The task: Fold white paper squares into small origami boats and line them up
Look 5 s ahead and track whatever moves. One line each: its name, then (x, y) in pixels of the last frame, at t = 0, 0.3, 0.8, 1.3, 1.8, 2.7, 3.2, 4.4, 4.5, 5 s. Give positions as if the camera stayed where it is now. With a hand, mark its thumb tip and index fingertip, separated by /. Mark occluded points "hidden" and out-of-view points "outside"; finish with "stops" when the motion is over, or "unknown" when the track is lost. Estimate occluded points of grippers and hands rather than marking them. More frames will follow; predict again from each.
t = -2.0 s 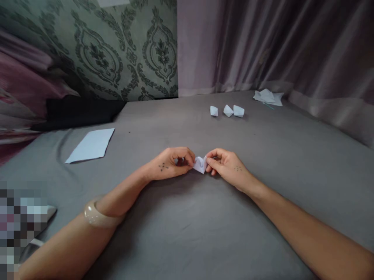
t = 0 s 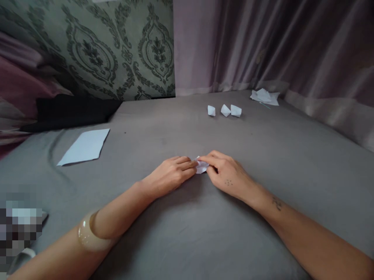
white origami paper boat: (201, 166) (200, 164) (198, 165) (199, 162) (199, 161) (200, 162) (197, 170) (195, 172) stops
left hand: (193, 176)/(197, 175) (193, 172)/(200, 171) (194, 169)/(199, 171) (194, 167)/(199, 169) (196, 162)/(195, 163) (195, 162)/(188, 163) (194, 167)/(187, 166) (192, 169)/(186, 168) (192, 168)/(185, 167) (192, 166)/(185, 162)
right hand: (211, 165)/(198, 160) (210, 169)/(198, 164) (203, 171)/(197, 164) (206, 168)/(201, 172) (206, 160)/(203, 166) (205, 164)/(206, 168) (202, 169)/(208, 174) (199, 173)/(204, 172) (200, 175)/(200, 170) (197, 178)/(196, 172)

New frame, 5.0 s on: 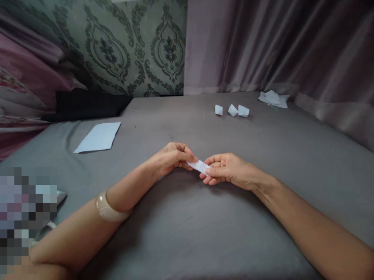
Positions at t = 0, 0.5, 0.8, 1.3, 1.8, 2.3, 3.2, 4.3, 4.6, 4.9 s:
white origami paper boat: (200, 166) (200, 152) (200, 154) (199, 154) (201, 151) (199, 153) (201, 151) (204, 154) (203, 161) (203, 166)
left hand: (199, 159)/(192, 156) (201, 146)/(200, 153) (200, 147)/(197, 156) (199, 147)/(194, 156) (202, 149)/(197, 157) (197, 143)/(196, 150) (203, 154)/(197, 139) (199, 159)/(202, 144) (198, 151)/(202, 152) (201, 154)/(203, 159)
right hand: (204, 171)/(202, 166) (202, 159)/(203, 156) (201, 160)/(199, 162) (199, 163)/(201, 171) (199, 161)/(201, 168) (197, 163)/(199, 171) (202, 163)/(202, 162) (214, 156)/(208, 157) (210, 158)/(209, 167) (206, 161)/(205, 169)

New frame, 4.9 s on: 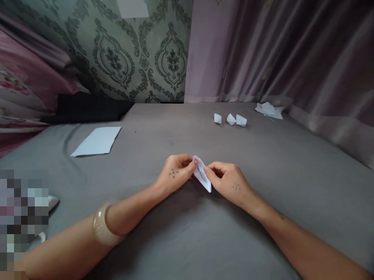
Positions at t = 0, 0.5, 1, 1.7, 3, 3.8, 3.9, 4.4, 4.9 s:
white origami paper boat: (202, 173) (201, 175) (200, 170) (201, 165) (201, 168) stops
left hand: (200, 162)/(202, 166) (200, 162)/(200, 171) (194, 159)/(197, 159) (192, 163)/(196, 163) (199, 161)/(199, 163) (198, 167)/(197, 174) (197, 168)/(196, 174) (197, 167)/(198, 174) (198, 167)/(194, 176)
right hand: (205, 169)/(204, 177) (204, 170)/(205, 181) (200, 167)/(200, 180) (210, 166)/(206, 167) (202, 170)/(201, 177) (202, 170)/(204, 179) (201, 171)/(204, 178) (202, 167)/(204, 180) (200, 169)/(204, 182)

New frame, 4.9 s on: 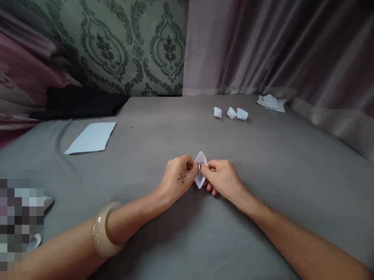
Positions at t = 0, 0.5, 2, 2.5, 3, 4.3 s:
white origami paper boat: (200, 169) (191, 157) (208, 110) stops
left hand: (198, 164)/(194, 173) (189, 159)/(189, 153) (191, 132)/(189, 134) (191, 135)/(192, 136) stops
right hand: (199, 165)/(204, 179) (207, 151)/(204, 154) (211, 119)/(208, 123) (210, 115)/(209, 114) (209, 125)/(208, 120) (195, 148)/(194, 140)

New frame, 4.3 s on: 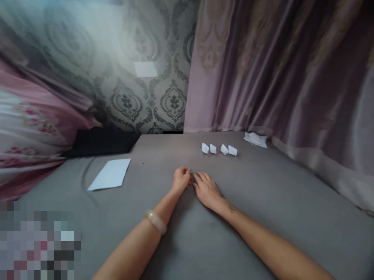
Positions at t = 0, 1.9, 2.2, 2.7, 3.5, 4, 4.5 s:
white paper sheet: (111, 174) hidden (117, 170) (119, 166) (184, 187) (186, 184) (188, 191)
right hand: (196, 182)/(195, 175) (192, 190)/(193, 180) (192, 190)/(192, 180) (193, 190)/(193, 180) (197, 192)/(190, 185) (201, 190)/(191, 189) (207, 201)/(194, 199)

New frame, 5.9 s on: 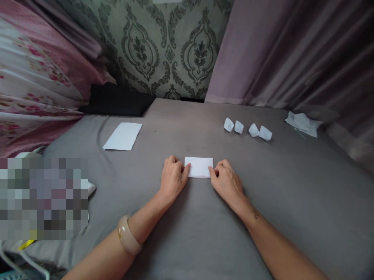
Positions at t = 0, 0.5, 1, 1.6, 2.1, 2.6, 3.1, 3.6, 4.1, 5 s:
white paper sheet: (199, 167) (199, 167) (198, 168) (199, 169) (198, 169) (200, 169) (201, 169) (210, 170) stops
left hand: (188, 165)/(185, 173) (188, 164)/(184, 173) (188, 165)/(184, 173) (191, 170)/(192, 171) (186, 175)/(191, 168) (183, 176)/(194, 173) (180, 179)/(194, 175) (197, 177)/(208, 169) (200, 176)/(209, 172) (202, 178)/(202, 180)
right hand: (211, 168)/(214, 176) (210, 168)/(214, 175) (211, 168)/(214, 174) (208, 180)/(199, 170) (196, 192)/(193, 175) (214, 184)/(211, 178) (205, 162)/(208, 165) (211, 177)/(212, 176) unknown

